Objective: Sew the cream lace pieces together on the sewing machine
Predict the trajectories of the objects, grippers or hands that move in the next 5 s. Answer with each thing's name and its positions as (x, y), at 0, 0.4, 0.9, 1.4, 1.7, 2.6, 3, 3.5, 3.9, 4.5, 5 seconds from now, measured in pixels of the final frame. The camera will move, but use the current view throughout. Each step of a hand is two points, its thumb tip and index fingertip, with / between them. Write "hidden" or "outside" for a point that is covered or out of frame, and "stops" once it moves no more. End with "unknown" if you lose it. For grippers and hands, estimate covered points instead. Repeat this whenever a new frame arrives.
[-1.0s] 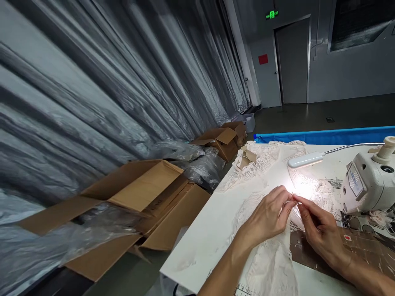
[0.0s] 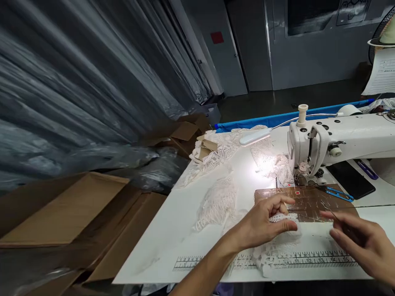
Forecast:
cream lace piece: (276, 245) (281, 246) (280, 235) (279, 233) (280, 234) (281, 238) (283, 241) (279, 236) (279, 231) (248, 205) (250, 199)
wooden-handled awl: (301, 218) (315, 217) (310, 207) (307, 199) (310, 201) (309, 203) hidden hidden hidden (267, 167) (268, 170)
left hand: (297, 231)/(295, 206) (298, 222)/(296, 198) (299, 219)/(293, 196) (291, 214)/(291, 194) (292, 214)/(290, 194) (295, 217)/(292, 195) (299, 225)/(296, 201) (295, 210)/(289, 192) (288, 199)/(283, 189) (254, 169)/(250, 164) (255, 171)/(251, 166)

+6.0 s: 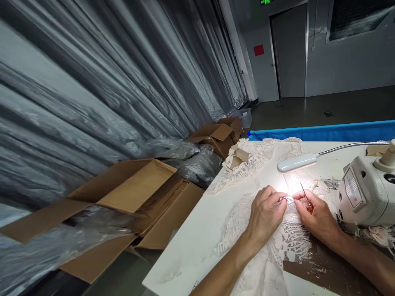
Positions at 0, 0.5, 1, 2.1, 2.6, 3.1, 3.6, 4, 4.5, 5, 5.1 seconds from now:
cream lace piece: (283, 240) (272, 252) (272, 255) stops
left hand: (283, 200)/(289, 197) (291, 195)/(290, 195) (294, 205)/(290, 196) (297, 207)/(290, 195) (296, 206)/(288, 193) (293, 204)/(286, 191) (291, 203)/(285, 191) (294, 206)/(289, 192) (289, 201)/(285, 189) (293, 201)/(283, 189) (292, 201)/(283, 190)
right hand: (296, 200)/(294, 202) (304, 199)/(297, 201) (298, 205)/(295, 207) (298, 204)/(301, 211) (299, 204)/(300, 209) (300, 202)/(297, 204) (301, 204)/(296, 206) (297, 205)/(292, 205) (305, 196)/(304, 206) (299, 201)/(299, 204) (300, 202)/(298, 203)

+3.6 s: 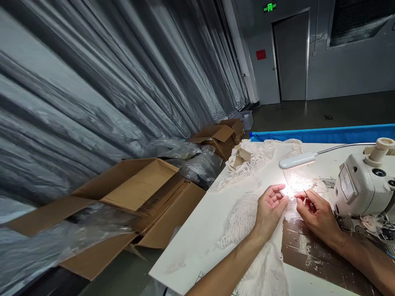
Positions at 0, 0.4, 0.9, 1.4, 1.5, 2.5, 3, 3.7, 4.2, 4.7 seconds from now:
cream lace piece: (272, 248) (273, 249) (273, 247) (272, 249) (272, 249) (273, 251) (272, 250) (273, 239) (272, 242) (272, 243)
left hand: (291, 198)/(285, 187) (294, 202)/(289, 189) (288, 197)/(285, 186) (292, 197)/(283, 186) (292, 197)/(283, 187) (296, 203)/(294, 191) (294, 201)/(291, 189) (289, 198)/(286, 191) (290, 200)/(294, 198) (291, 199)/(294, 196)

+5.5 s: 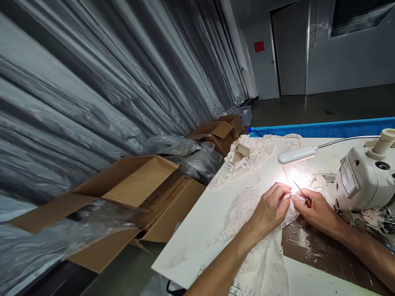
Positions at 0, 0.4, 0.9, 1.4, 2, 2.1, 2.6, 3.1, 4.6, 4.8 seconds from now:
cream lace piece: (272, 242) (272, 243) (271, 243) (272, 233) (273, 234) (273, 234) (273, 233) (273, 233) (272, 236) (273, 237)
wooden-handled awl: (307, 200) (306, 201) (305, 200) (306, 195) (308, 194) (309, 195) (309, 197) (308, 197) (310, 192) (311, 192)
left hand: (286, 197)/(292, 197) (286, 197)/(294, 198) (290, 200)/(294, 196) (293, 198)/(288, 190) (292, 199)/(290, 190) (295, 199)/(294, 194) (293, 196)/(291, 191) (291, 195)/(284, 186) (297, 202)/(290, 191) (297, 200)/(289, 190)
right hand: (293, 199)/(297, 207) (294, 200)/(304, 207) (294, 201)/(302, 207) (293, 196)/(294, 198) (296, 191)/(299, 203) (296, 191)/(297, 201) (294, 194)/(293, 196) (295, 193)/(292, 193) (303, 192)/(304, 200) (302, 187)/(304, 196)

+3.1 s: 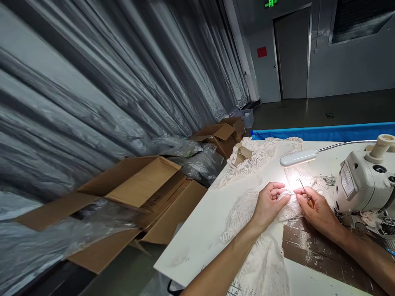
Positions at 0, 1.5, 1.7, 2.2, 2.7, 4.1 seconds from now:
cream lace piece: (274, 234) (274, 237) (274, 238) (273, 239) (285, 262) outside
wooden-handled awl: (309, 200) (311, 195) (311, 194) (308, 198) (310, 199) (369, 269)
left hand: (292, 198)/(285, 188) (298, 204)/(292, 193) (298, 202)/(290, 192) (297, 201)/(290, 192) (304, 266)/(290, 232) (350, 277)/(339, 259)
right hand: (296, 195)/(293, 195) (304, 194)/(305, 202) (303, 190)/(305, 198) (295, 197)/(298, 204) (306, 207)/(304, 217) (348, 272)/(347, 270)

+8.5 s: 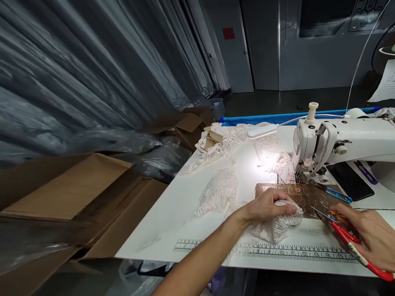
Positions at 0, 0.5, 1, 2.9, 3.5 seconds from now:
cream lace piece: (276, 225) (274, 225) (276, 226) (280, 225) (291, 228)
red-handled scissors: (346, 235) (330, 231) (333, 234) hidden hidden
left hand: (300, 213)/(297, 214) (299, 214)/(297, 213) (300, 212)/(296, 216) (295, 210)/(297, 191) (284, 212)/(283, 208)
right hand: (343, 228)/(331, 219) (324, 223)/(323, 222) (322, 222)/(328, 229) (364, 214)/(352, 201) (304, 210)/(309, 220)

